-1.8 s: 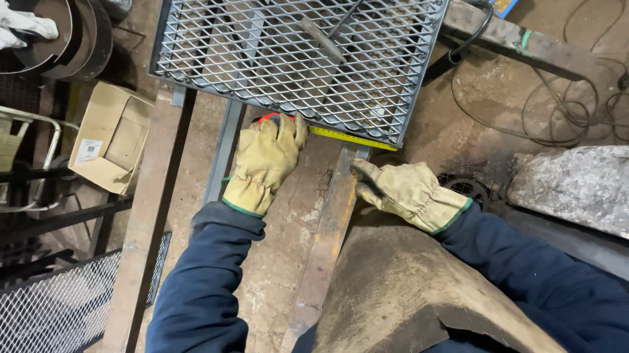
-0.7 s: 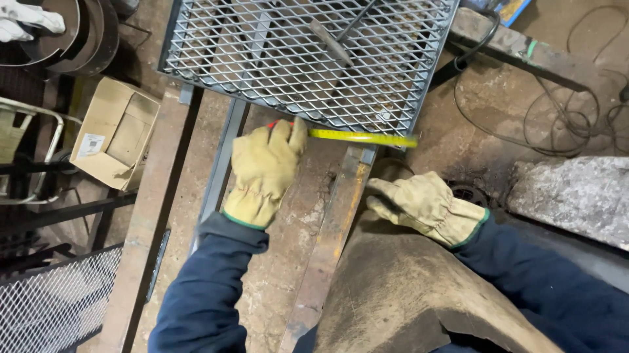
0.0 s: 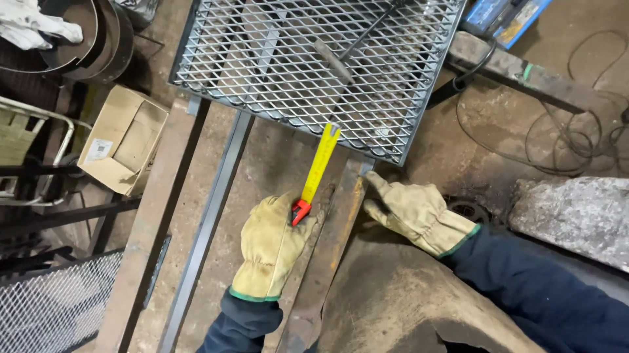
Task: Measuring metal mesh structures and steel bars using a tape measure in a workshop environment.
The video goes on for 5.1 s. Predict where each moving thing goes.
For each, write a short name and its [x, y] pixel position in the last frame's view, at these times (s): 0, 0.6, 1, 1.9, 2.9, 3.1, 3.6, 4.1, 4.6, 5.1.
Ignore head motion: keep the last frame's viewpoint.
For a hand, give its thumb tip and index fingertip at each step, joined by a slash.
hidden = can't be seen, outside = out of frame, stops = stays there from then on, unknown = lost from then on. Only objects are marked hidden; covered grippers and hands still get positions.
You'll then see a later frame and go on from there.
red tape measure with yellow blade: [300, 210] [304, 204] [301, 206] [301, 214] [304, 213] [302, 211] [311, 181] [308, 142] stops
small gray steel piece: [367, 169] [367, 170] [363, 169] [359, 180] [365, 170] [365, 169] [367, 170] stops
left hand: [314, 219]/[301, 199] [317, 212]/[305, 196] [314, 216]/[301, 200] [313, 219]/[300, 205] [317, 215]/[301, 207] [311, 219]/[297, 205] [304, 192]/[315, 166] [317, 163]/[333, 138] stops
right hand: [370, 211]/[370, 174] [378, 194]/[371, 165] [376, 190]/[373, 158] [360, 205]/[374, 157] [365, 186]/[364, 167] [367, 186]/[365, 166] [372, 219]/[375, 200] [365, 195]/[364, 186] [366, 190]/[363, 181] [372, 190]/[363, 178]

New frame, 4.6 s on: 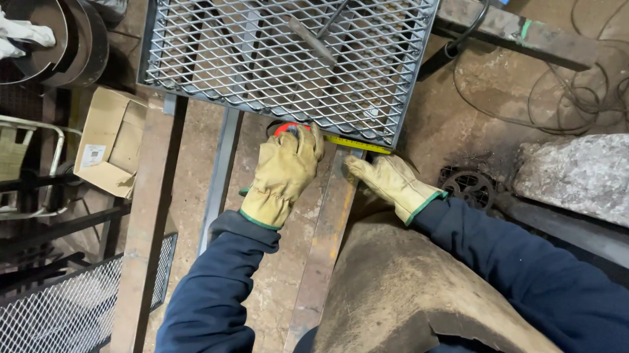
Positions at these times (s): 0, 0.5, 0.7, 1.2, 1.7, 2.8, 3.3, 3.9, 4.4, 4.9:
left hand: [299, 149]/[314, 123] [301, 150]/[314, 124] [302, 150]/[313, 123] [300, 151]/[313, 125] [290, 202]/[296, 182] [289, 202]/[296, 180] [289, 204]/[296, 182] [289, 205]/[295, 185] [289, 206]/[295, 186] [287, 207]/[291, 193]
right hand: [358, 172]/[355, 163] [365, 171]/[355, 160] [359, 172]/[352, 160] [369, 175]/[355, 165] [380, 180]/[359, 168] [356, 173]/[368, 169] [352, 175]/[374, 180] [347, 176]/[376, 184] [358, 182]/[348, 159] [355, 178]/[350, 156]

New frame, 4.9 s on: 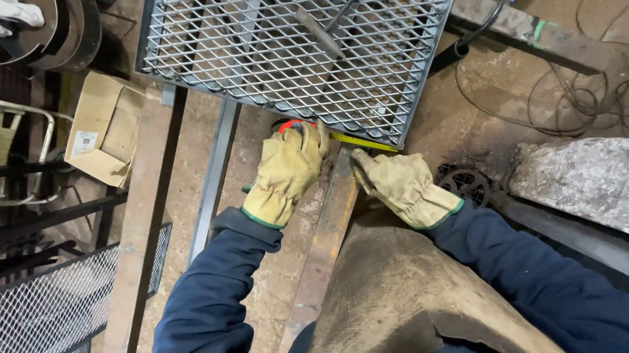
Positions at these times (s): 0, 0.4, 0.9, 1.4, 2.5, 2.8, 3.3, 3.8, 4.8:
left hand: [288, 202]/[292, 187] [304, 152]/[318, 125] [304, 149]/[319, 123] [295, 180]/[307, 158] [295, 186]/[305, 165] [294, 188]/[303, 168] [295, 190]/[302, 175] [292, 188]/[296, 171] [306, 142]/[320, 118]
right hand: [361, 175]/[356, 152] [361, 175]/[354, 150] [359, 175]/[354, 152] [360, 176]/[354, 151] [358, 179]/[354, 155] [360, 195]/[354, 174] [366, 195]/[352, 174] [363, 191]/[355, 172] [363, 189]/[362, 162]

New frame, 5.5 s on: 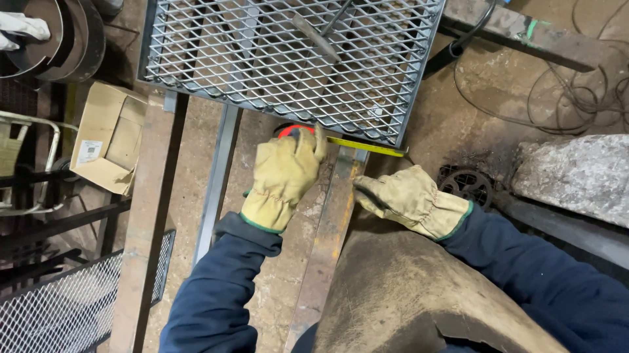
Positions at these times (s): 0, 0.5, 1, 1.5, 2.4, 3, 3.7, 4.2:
red tape measure with yellow blade: [294, 132] [270, 148] [268, 170] [261, 170] [246, 116] [219, 105] [210, 107] [207, 109]
small gray steel piece: [170, 101] [170, 101] [170, 101] [170, 101] [170, 101] [163, 106] [160, 106] [155, 110]
left hand: [298, 152]/[314, 123] [269, 154]/[262, 134] [282, 173]/[258, 163] [262, 153]/[245, 160] [243, 110]/[243, 104] [219, 99]/[220, 113] [208, 106]/[213, 109] [207, 112]/[214, 116]
right hand: [366, 197]/[356, 178] [362, 184]/[376, 187] [366, 170]/[368, 159] [275, 134]/[264, 106] [184, 92]/[142, 58] [154, 124]/[122, 110] [160, 125]/[140, 108] [161, 121]/[130, 100]

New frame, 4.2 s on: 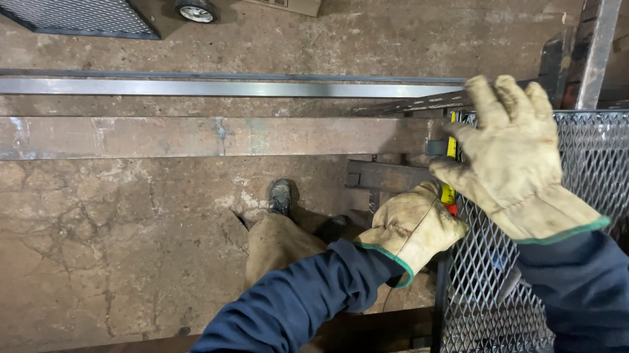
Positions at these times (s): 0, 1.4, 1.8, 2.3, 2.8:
left hand: [456, 223]/[432, 205] [458, 224]/[428, 204] [457, 221]/[427, 191] [464, 218]/[435, 187] [448, 222]/[424, 204]
right hand: [436, 172]/[450, 125] [444, 180]/[477, 131] [435, 176]/[453, 137] [427, 167]/[438, 135] [454, 184]/[490, 137]

